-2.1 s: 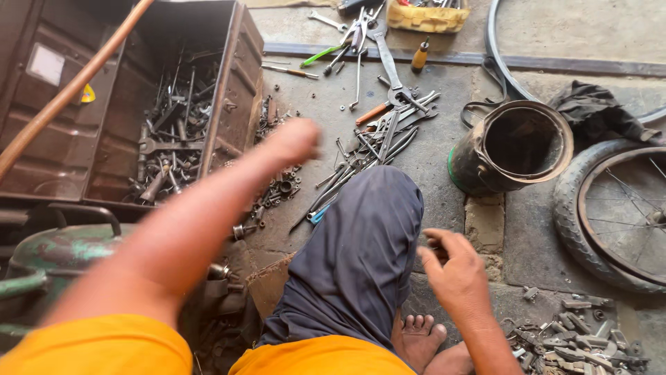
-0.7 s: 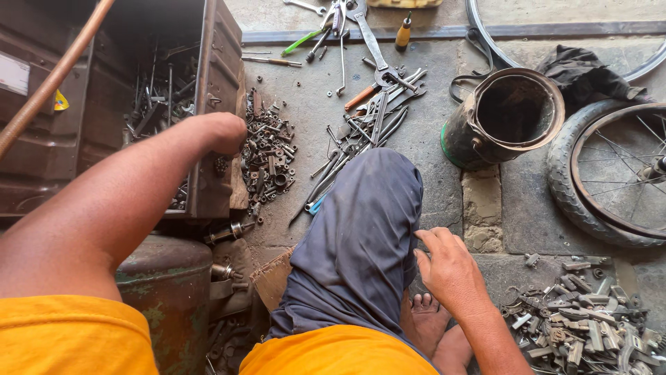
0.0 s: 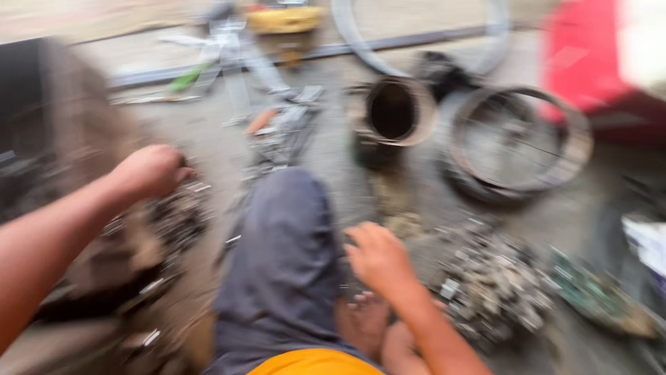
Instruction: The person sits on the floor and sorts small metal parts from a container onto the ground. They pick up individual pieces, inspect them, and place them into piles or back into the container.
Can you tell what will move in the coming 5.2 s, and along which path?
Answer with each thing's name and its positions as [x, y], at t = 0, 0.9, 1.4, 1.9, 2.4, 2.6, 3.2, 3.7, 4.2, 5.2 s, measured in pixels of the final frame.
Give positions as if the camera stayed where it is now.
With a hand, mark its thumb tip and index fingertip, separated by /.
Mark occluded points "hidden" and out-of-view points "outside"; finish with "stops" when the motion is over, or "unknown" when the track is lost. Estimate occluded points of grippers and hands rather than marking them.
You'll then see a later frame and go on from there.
small silver nut: hidden hidden hidden hidden [476, 198] [472, 188] [431, 211] [397, 237] [383, 221] [355, 211]
left hand: [198, 178]/[182, 175] [418, 277]/[414, 275] [372, 175]/[373, 176] [372, 158]/[368, 163] [404, 178]/[406, 178] [419, 184]/[424, 183] [405, 216]/[407, 218] [397, 233]/[395, 239] [382, 220]/[377, 224] [347, 193]/[345, 200]
right hand: [347, 248]/[348, 230] [428, 287]/[431, 277] [420, 273]/[426, 267] [494, 220]/[504, 218] [476, 200]/[479, 193] [470, 191]/[473, 183] [434, 211]/[433, 202] [402, 239]/[397, 227] [384, 222]/[387, 210] [451, 233]/[459, 222]

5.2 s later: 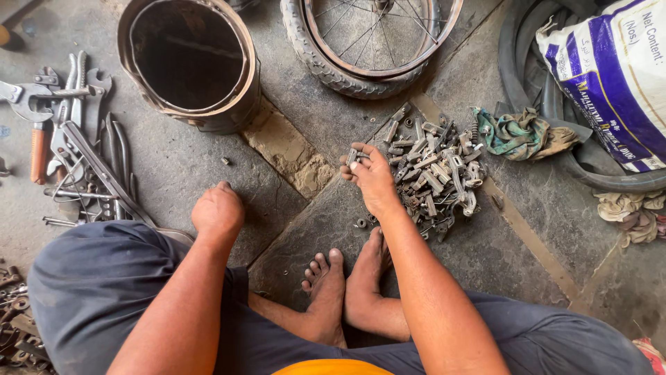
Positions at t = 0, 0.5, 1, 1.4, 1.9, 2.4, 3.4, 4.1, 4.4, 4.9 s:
dark metal brake caliper arm: hidden hidden hidden [361, 208] [312, 194] [353, 199] [354, 195] [331, 240] stops
small silver nut: [250, 211] [236, 215] stops
worn brake pad with bolt: [354, 157] [311, 183] [290, 194] [286, 193] hidden hidden [293, 222] stops
left hand: [224, 188]/[229, 194] [298, 192]/[297, 186] [299, 207]/[294, 203] [289, 200]/[293, 194] [303, 197]/[304, 189] [294, 212]/[279, 211] [274, 213]/[268, 213] [253, 162]/[263, 161] [242, 162]/[254, 152] [263, 167]/[277, 159]
right hand: [353, 163]/[353, 145] [316, 186]/[309, 170] [370, 197]/[365, 187] [368, 196]/[370, 187] [316, 202]/[310, 193] [357, 223]/[367, 205] [358, 210]/[371, 190] [326, 198]/[327, 190] [325, 186]/[323, 183] [265, 214]/[271, 207]

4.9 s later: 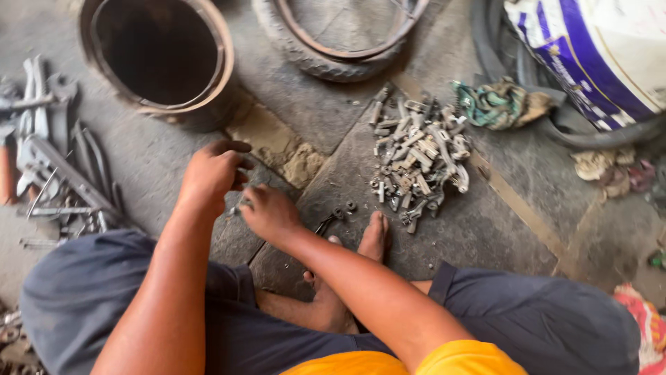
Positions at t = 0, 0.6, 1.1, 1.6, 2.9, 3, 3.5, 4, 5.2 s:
curved metal brake arm with round end: hidden hidden hidden hidden hidden hidden [380, 185] [356, 174] [326, 177]
left hand: [236, 158]/[249, 148] [261, 168]/[271, 160] [262, 170]/[272, 163] [264, 170]/[274, 167] [267, 201]/[268, 194] [267, 202]/[267, 195] [270, 200]/[267, 195] [290, 182]/[288, 175] [313, 183]/[318, 152]
right hand: [246, 206]/[252, 199] [364, 204]/[362, 187] [368, 190]/[367, 182] [372, 150]/[369, 144] [384, 206]/[391, 203] [379, 204]/[391, 200] [381, 198]/[389, 193] [377, 187]/[371, 180] [348, 187]/[343, 179]

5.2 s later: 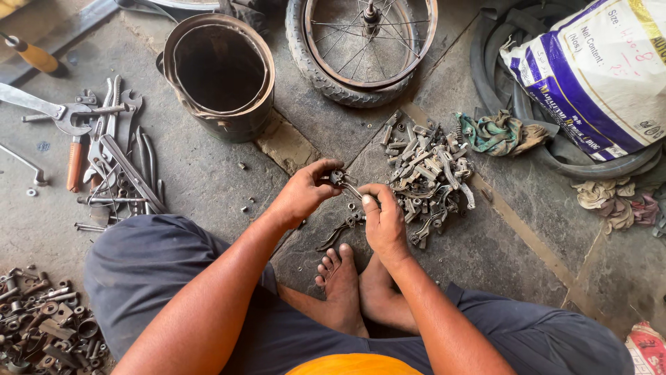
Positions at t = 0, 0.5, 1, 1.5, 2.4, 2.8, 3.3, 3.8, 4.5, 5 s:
curved metal brake arm with round end: [349, 185] [352, 180] [335, 157] [212, 57] hidden hidden hidden hidden hidden hidden
dark metal brake caliper arm: [337, 232] [337, 232] [337, 232] [337, 232] [337, 232] [337, 232] [339, 190] [329, 172] [276, 160] [274, 147]
left hand: [337, 190]/[343, 164] [339, 184]/[343, 160] [315, 150]/[317, 141] [317, 170]/[317, 168] [305, 187]/[302, 184] [310, 192]/[308, 190] [312, 161]/[324, 162] [319, 158]/[323, 141] [257, 128]/[265, 124] [264, 141]/[274, 136]
right hand: [367, 196]/[363, 189] [363, 199]/[363, 185] [349, 165]/[349, 159] [221, 49]/[226, 48] [325, 165]/[321, 152] [360, 229]/[350, 218] [349, 208]/[352, 190] [336, 194]/[334, 181] [269, 200]/[262, 188] [241, 205]/[244, 200]

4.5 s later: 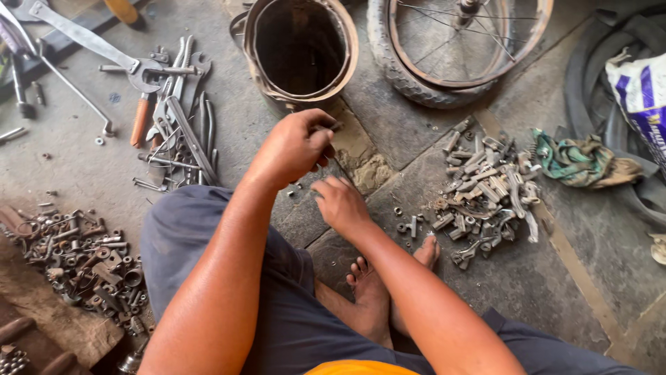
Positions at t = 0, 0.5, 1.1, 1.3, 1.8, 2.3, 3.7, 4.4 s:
dark metal brake caliper arm: [335, 161] [332, 144] [348, 159] [352, 158] [365, 147] [403, 149] [394, 154] [362, 173]
left hand: [329, 132]/[336, 127] [332, 145]/[342, 140] [355, 150]/[355, 155] [359, 150]/[356, 153] [364, 143]/[363, 137] [389, 152]/[391, 145] [391, 159]/[399, 149] [365, 171]/[372, 159]
right hand: [318, 200]/[313, 186] [288, 198]/[292, 193] [378, 145]/[372, 141] [378, 147]/[370, 144] [388, 149]/[381, 144] [411, 157]/[411, 142] [413, 159]/[416, 144] [412, 248]/[415, 238]

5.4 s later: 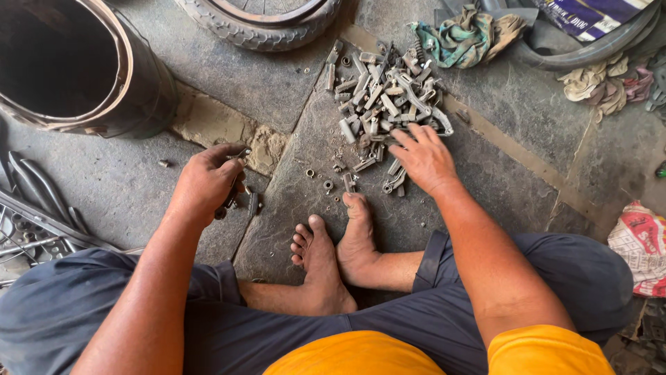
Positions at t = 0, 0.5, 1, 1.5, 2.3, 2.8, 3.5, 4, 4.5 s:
pile of brake pads and metal parts: [387, 104] [390, 109] [384, 100] [382, 106] [402, 104] [405, 104] [399, 104] [393, 105] [393, 105]
right hand: [402, 155]/[395, 148] [436, 156]/[415, 151] [375, 119]/[369, 105] [390, 122]/[386, 100] [348, 153]/[349, 125] [335, 124]/[328, 100] [395, 167]/[392, 149] [390, 152]/[388, 143] [374, 149]/[375, 142]

